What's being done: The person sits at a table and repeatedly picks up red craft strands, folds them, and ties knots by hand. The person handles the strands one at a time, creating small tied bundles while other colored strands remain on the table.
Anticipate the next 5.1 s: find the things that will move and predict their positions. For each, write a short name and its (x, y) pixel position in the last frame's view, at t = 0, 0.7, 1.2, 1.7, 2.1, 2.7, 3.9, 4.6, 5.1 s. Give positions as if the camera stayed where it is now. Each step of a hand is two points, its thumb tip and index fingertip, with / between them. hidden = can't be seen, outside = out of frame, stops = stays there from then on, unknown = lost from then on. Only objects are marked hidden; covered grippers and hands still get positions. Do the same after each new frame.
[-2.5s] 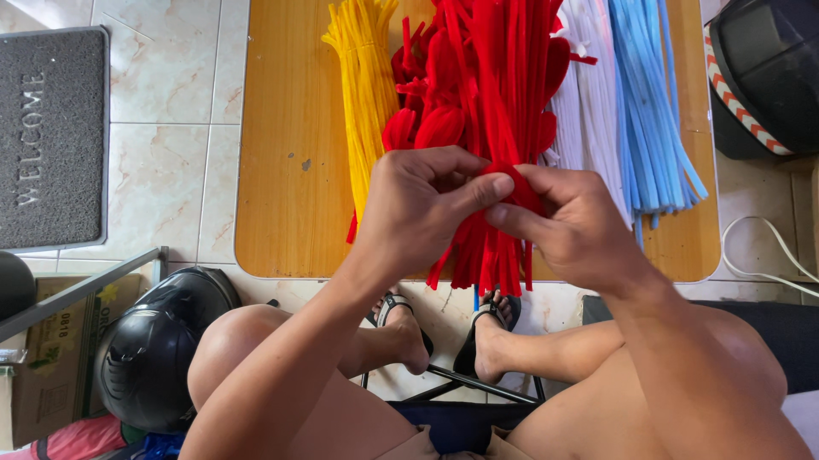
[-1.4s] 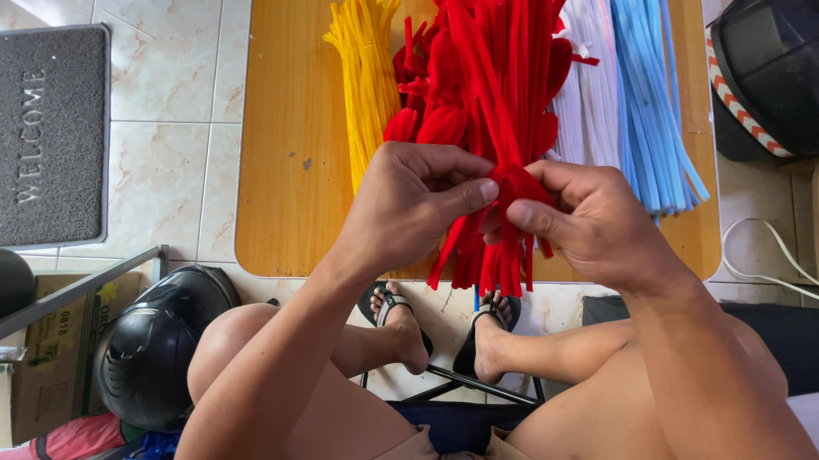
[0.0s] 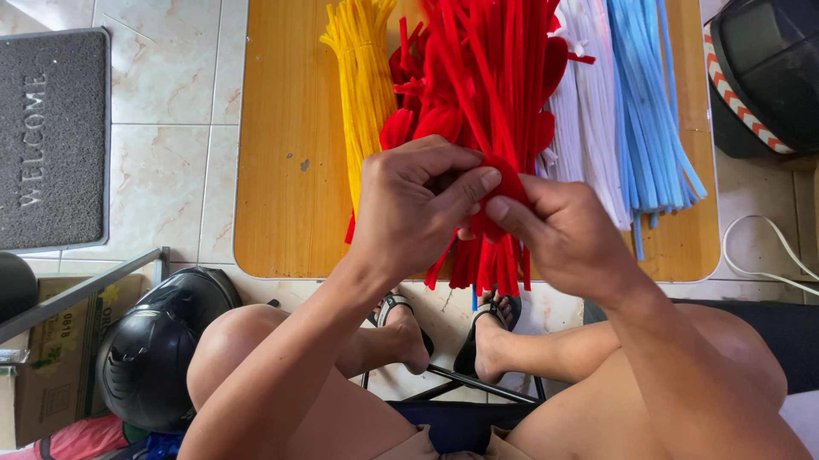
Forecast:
red pipe-cleaner petal: (502, 194) (503, 186) (512, 172) (512, 178) (491, 183) (486, 246) (500, 203) (521, 232) (493, 177)
left hand: (495, 172)/(489, 184) (451, 153)/(485, 127) (488, 180)/(479, 156) (498, 186)/(500, 162) (484, 154)/(488, 165) (487, 229)/(461, 254) (493, 204)/(485, 230) (507, 229)/(480, 252) (474, 180)/(451, 197)
right hand: (492, 204)/(477, 205) (503, 203)/(514, 233) (514, 194)/(521, 225) (497, 199)/(507, 235) (499, 196)/(512, 245) (481, 242)/(525, 266) (507, 219)/(508, 203) (557, 181)/(572, 194) (492, 219)/(492, 213)

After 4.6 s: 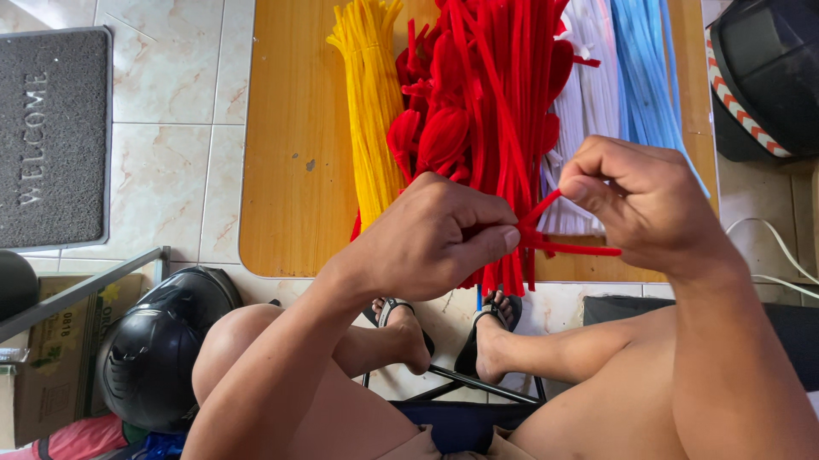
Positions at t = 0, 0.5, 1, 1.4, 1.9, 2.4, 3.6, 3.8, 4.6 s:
red pipe-cleaner petal: (527, 235) (500, 180) (540, 237) (511, 179) (507, 197) (509, 200) (499, 196) (507, 170) (506, 194)
left hand: (515, 232)/(488, 255) (482, 183)/(459, 199) (540, 252)/(518, 259) (494, 185)/(503, 165) (497, 200)/(495, 226) (496, 198)/(502, 200) (480, 173)/(504, 161) (509, 182)/(501, 135) (497, 188)/(492, 203)
right hand: (564, 184)/(577, 197) (499, 221)/(498, 215) (538, 220)/(547, 223) (518, 194)/(523, 192) (514, 199)/(512, 182) (508, 217)/(512, 205) (488, 208)/(481, 239) (507, 186)/(502, 184) (508, 212)/(509, 216)

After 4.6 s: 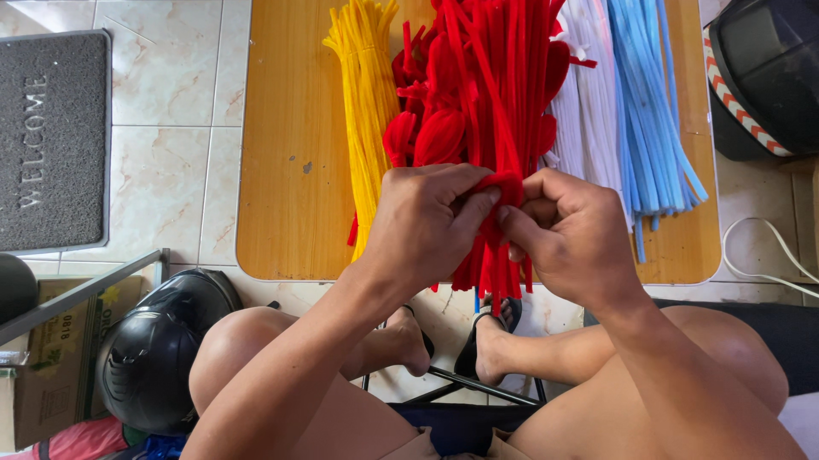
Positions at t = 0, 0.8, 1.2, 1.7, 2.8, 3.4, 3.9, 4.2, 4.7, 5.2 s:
red pipe-cleaner petal: (503, 194) (490, 202) (497, 202) (509, 245) hidden (401, 132) stops
red pipe cleaner: hidden hidden hidden hidden (528, 184) (499, 161) (494, 216) (494, 217) (454, 154) (494, 193)
left hand: (493, 189)/(488, 203) (484, 205)/(449, 225) (495, 185)/(492, 206) (544, 225)/(526, 271) (442, 115)/(457, 115) (409, 107)/(431, 91) (505, 184)/(502, 190) (508, 188)/(503, 210) (436, 122)/(449, 123) (497, 178)/(451, 203)
right hand: (505, 212)/(507, 217) (498, 191)/(495, 187) (510, 184)/(505, 174) (545, 238)/(528, 211) (515, 181)/(515, 164) (592, 177)/(576, 157) (498, 198)/(498, 193) (501, 204)/(539, 188) (508, 205)/(473, 202) (506, 204)/(485, 179)

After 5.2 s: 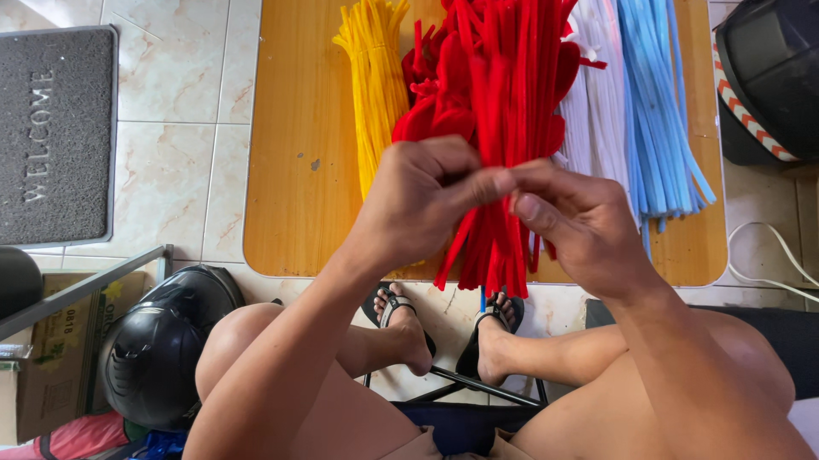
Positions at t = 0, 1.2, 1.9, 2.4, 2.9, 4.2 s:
red pipe cleaner: (507, 192) (500, 192) (466, 148) (481, 183) (495, 213) (441, 155)
red pipe cleaner: hidden hidden hidden (494, 164) (516, 158) (503, 228)
left hand: (511, 176)/(464, 201) (495, 153)/(513, 159) (457, 121)/(464, 154) (468, 219)/(453, 223) (502, 224)/(478, 230) (486, 148)/(495, 134)
right hand: (518, 203)/(497, 178) (512, 201)/(511, 204) (543, 184)/(544, 205) (500, 195)/(495, 190) (523, 186)/(526, 205) (526, 187)/(523, 186)

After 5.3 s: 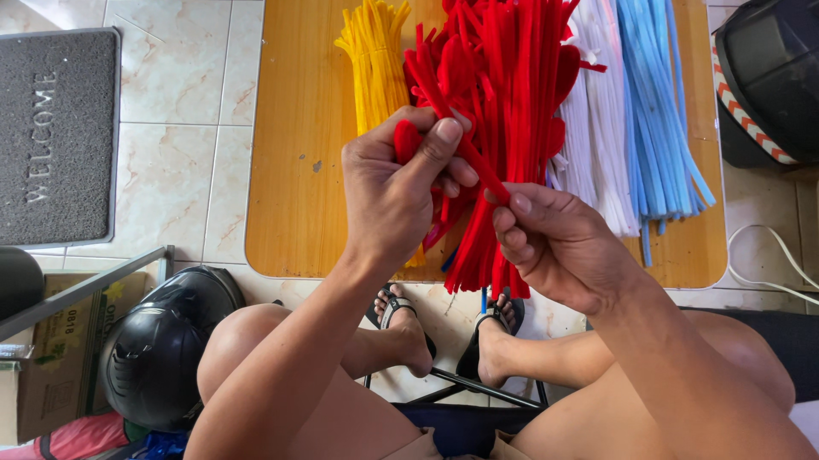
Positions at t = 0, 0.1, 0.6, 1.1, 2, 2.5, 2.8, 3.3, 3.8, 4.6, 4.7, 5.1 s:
red pipe cleaner: (406, 141) (408, 141) (501, 235) (444, 162) (488, 171) (505, 173) (507, 181) (460, 147) (465, 151) (509, 183) (515, 183) (519, 183)
red pipe cleaner: (468, 153) (471, 154) (537, 209) (502, 192) (545, 166) (514, 184) (512, 185) (469, 154) (472, 159) (514, 187) (521, 187) (527, 192)
red pipe cleaner: hidden hidden hidden hidden hidden hidden hidden (493, 168) (512, 151) (515, 179) (516, 174) (543, 193)
left hand: (456, 118)/(467, 122) (461, 116)/(469, 119) (536, 255)/(480, 266) (491, 152)/(499, 167) (495, 160)/(508, 147) (495, 164)/(511, 147) (501, 166)/(506, 138) (440, 116)/(434, 105) (447, 122)/(444, 112) (495, 157)/(510, 147) (500, 167)/(516, 146) (488, 146)/(494, 140)
right hand: (521, 204)/(496, 192) (517, 209)/(501, 192) (535, 186)/(523, 184) (513, 192)/(511, 202) (555, 177)/(547, 158) (511, 198)/(512, 193) (506, 193)/(518, 175) (474, 187)/(502, 190) (529, 181)/(519, 181) (523, 178)/(530, 174) (526, 173)/(534, 174) (550, 199)/(543, 182)

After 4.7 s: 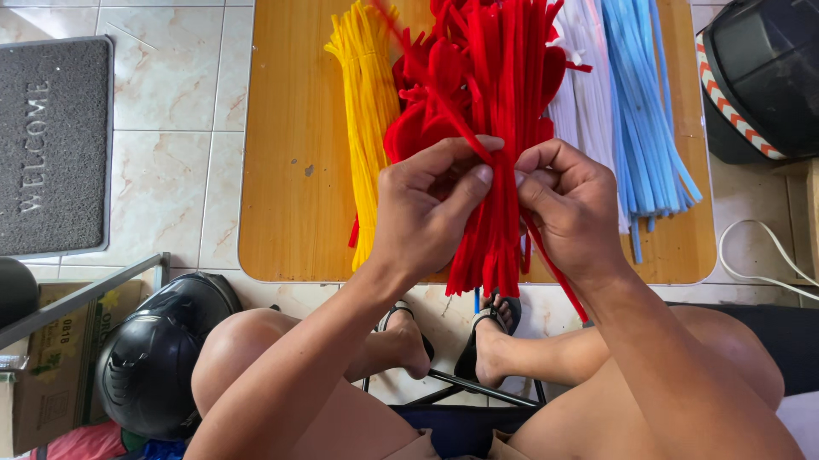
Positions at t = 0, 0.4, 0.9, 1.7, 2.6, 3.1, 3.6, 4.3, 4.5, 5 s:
red pipe cleaner: (502, 185) (505, 185) (504, 227) (497, 236) (482, 246) (485, 234) (488, 228) (494, 211) stops
red pipe cleaner: (507, 189) (512, 194) (510, 230) (503, 236) (488, 247) (493, 234) (493, 228) (497, 215) stops
red pipe cleaner: (502, 176) (528, 194) (522, 194) (529, 206) (523, 229) (520, 194) (502, 201) (496, 177) (493, 172) (490, 185)
left hand: (485, 170)/(501, 149) (473, 149)/(479, 143) (501, 179)/(509, 191) (517, 199)/(543, 229) (509, 228)/(512, 256) (503, 188)/(494, 248) (497, 223)/(476, 229) (495, 179)/(489, 181) (492, 179)/(486, 189) (496, 196)/(474, 218)
right hand: (513, 175)/(520, 175) (535, 200)/(528, 183) (548, 166)/(532, 157) (580, 165)/(556, 168) (519, 234)/(519, 223) (508, 200)/(512, 204) (503, 215)/(506, 218) (499, 203)/(496, 202) (496, 202)/(490, 209) (488, 226)/(484, 215)

